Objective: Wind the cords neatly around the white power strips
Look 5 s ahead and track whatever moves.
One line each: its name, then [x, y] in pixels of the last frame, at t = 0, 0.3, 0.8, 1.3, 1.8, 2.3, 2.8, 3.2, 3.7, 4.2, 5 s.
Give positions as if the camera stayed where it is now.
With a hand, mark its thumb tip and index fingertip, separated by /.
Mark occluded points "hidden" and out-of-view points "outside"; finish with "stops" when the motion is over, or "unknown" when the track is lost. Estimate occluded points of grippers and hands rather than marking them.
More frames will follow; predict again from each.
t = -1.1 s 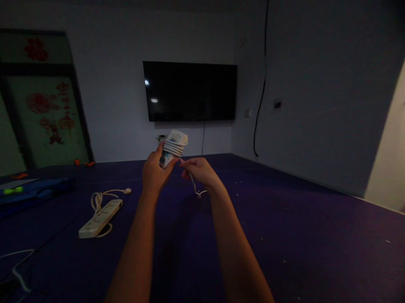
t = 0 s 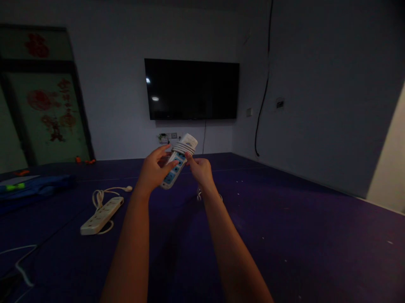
white power strip with blue sockets and cord: [179, 160] [178, 162] [175, 165] [172, 163] [164, 162] [170, 158] [178, 153] [173, 153] [169, 151] [173, 152] [179, 150]
left hand: [178, 162]/[170, 145] [172, 156]/[169, 152] [165, 152]/[186, 163] [161, 150]/[182, 163] [154, 150]/[171, 163] [166, 155]/[172, 165] [180, 159]/[175, 159] [174, 162]/[164, 155] [173, 160]/[164, 154] [171, 153]/[173, 151] [181, 155]/[175, 154]
right hand: [185, 152]/[186, 168] [189, 149]/[189, 166] [182, 154]/[186, 168] [180, 154]/[188, 170] [186, 156]/[181, 167] [178, 162]/[182, 173] [170, 164]/[178, 169] [169, 166]/[176, 174] [164, 164]/[176, 175] [170, 162]/[177, 172] [179, 153]/[186, 172]

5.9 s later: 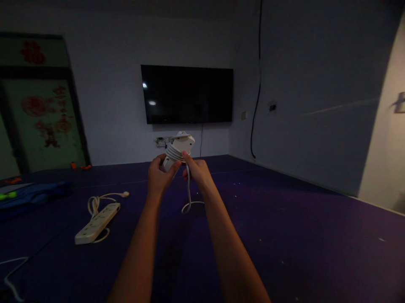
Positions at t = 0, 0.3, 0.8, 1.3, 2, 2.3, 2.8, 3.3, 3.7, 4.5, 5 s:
white power strip with blue sockets and cord: [175, 153] [176, 153] [168, 154] [164, 153] [167, 150] [163, 152] [169, 157] [179, 156] [184, 156] [175, 163] [172, 160]
left hand: [179, 162]/[170, 156] [180, 162]/[170, 156] [172, 156]/[168, 158] [168, 158]/[160, 158] [168, 159]/[160, 152] [162, 162]/[153, 154] [167, 164]/[162, 160] [175, 164]/[174, 158] [178, 168]/[187, 156] [174, 155]/[176, 169] [171, 153]/[171, 171]
right hand: [182, 151]/[183, 173] [183, 150]/[184, 173] [184, 153]/[176, 167] [175, 164]/[172, 163] [176, 163]/[175, 162] [173, 168]/[173, 169] [168, 165]/[171, 172] [174, 158]/[176, 172] [186, 154]/[187, 166] [181, 158]/[185, 168] [178, 156]/[182, 169]

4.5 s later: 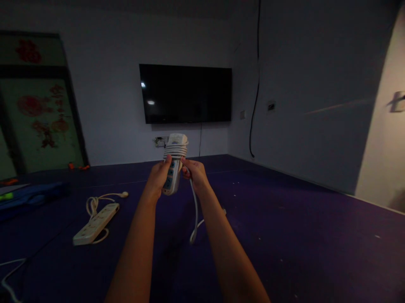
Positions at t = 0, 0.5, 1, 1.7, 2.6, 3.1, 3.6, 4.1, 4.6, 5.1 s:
white power strip with blue sockets and cord: [174, 162] [172, 159] [162, 159] [161, 156] [174, 153] [180, 153] [182, 155] [160, 154] [166, 153] [164, 149]
left hand: [173, 154]/[175, 169] [170, 152]/[170, 170] [156, 151]/[160, 167] [159, 154]/[160, 166] [176, 162]/[161, 154] [173, 155]/[173, 154] [178, 157]/[180, 168] [156, 151]/[163, 160] [165, 155]/[165, 160] [168, 158]/[154, 152]
right hand: [181, 158]/[184, 167] [177, 155]/[181, 169] [180, 161]/[177, 172] [175, 162]/[176, 169] [171, 154]/[176, 172] [181, 151]/[185, 168] [185, 155]/[188, 168] [193, 161]/[191, 167] [181, 163]/[182, 173] [173, 164]/[173, 174]

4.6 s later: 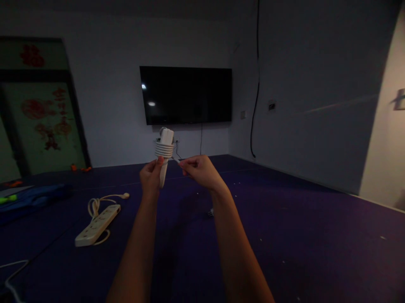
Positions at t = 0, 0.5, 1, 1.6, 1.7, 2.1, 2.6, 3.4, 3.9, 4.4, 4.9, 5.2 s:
white power strip with blue sockets and cord: [165, 155] [162, 151] [168, 150] [168, 149] [167, 149] [169, 151] [180, 153] [171, 156] [158, 153] [164, 152] [168, 151] [173, 151]
left hand: [164, 157]/[164, 162] [167, 159]/[153, 154] [165, 159]/[160, 150] [173, 160]/[158, 154] [172, 160]/[158, 155] [171, 162]/[160, 160] [178, 165]/[175, 162] [166, 155]/[168, 169] [150, 150]/[161, 165] [162, 154]/[162, 165] [171, 158]/[162, 161] [175, 160]/[160, 158]
right hand: [179, 164]/[181, 175] [172, 165]/[172, 176] [176, 164]/[174, 171] [175, 166]/[172, 167] [175, 166]/[172, 168] [172, 168]/[174, 176] [175, 154]/[180, 175] [171, 168]/[172, 169] [177, 167]/[174, 170] [174, 166]/[174, 172] [174, 166]/[173, 171] [173, 158]/[176, 171]

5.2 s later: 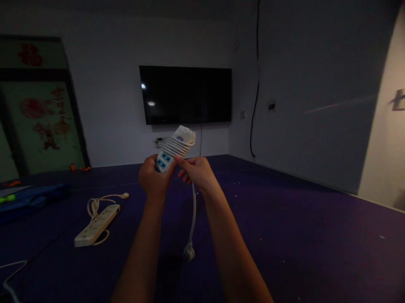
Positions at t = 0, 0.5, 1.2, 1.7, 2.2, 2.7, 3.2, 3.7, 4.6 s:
white power strip with blue sockets and cord: [173, 151] [175, 151] [177, 152] [178, 153] [169, 163] [164, 159] [159, 155] [163, 154] [170, 147]
left hand: [175, 160]/[161, 157] [179, 160]/[162, 157] [174, 161]/[162, 149] [158, 157]/[168, 157] [155, 157]/[173, 170] [154, 154]/[168, 164] [149, 150]/[163, 158] [154, 151]/[166, 161] [172, 155]/[173, 162]
right hand: [173, 157]/[177, 170] [177, 155]/[179, 171] [186, 152]/[182, 162] [185, 153]/[183, 162] [175, 161]/[180, 175] [171, 159]/[181, 173] [186, 149]/[184, 164] [187, 152]/[187, 165] [178, 158]/[175, 157]

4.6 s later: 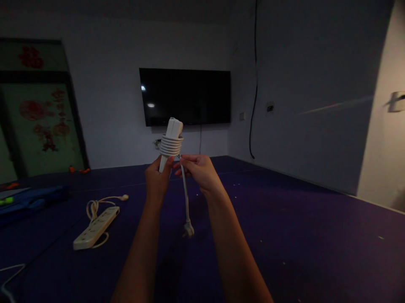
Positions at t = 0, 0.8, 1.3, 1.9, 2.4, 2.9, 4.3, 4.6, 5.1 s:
white power strip with blue sockets and cord: [170, 149] [183, 150] [178, 155] [160, 153] [156, 155] [156, 157] [163, 155] [164, 153] [170, 151]
left hand: [172, 157]/[173, 164] [181, 159]/[182, 156] [174, 155]/[179, 166] [152, 152]/[159, 166] [143, 149]/[166, 158] [143, 155]/[170, 155] [166, 156]/[165, 166] [170, 158]/[162, 162] [173, 163]/[162, 158]
right hand: [178, 160]/[175, 159] [183, 151]/[185, 164] [179, 151]/[182, 165] [177, 169]/[177, 182] [185, 156]/[178, 162] [190, 149]/[181, 153] [175, 171]/[179, 182] [176, 173]/[180, 182] [169, 169]/[181, 181]

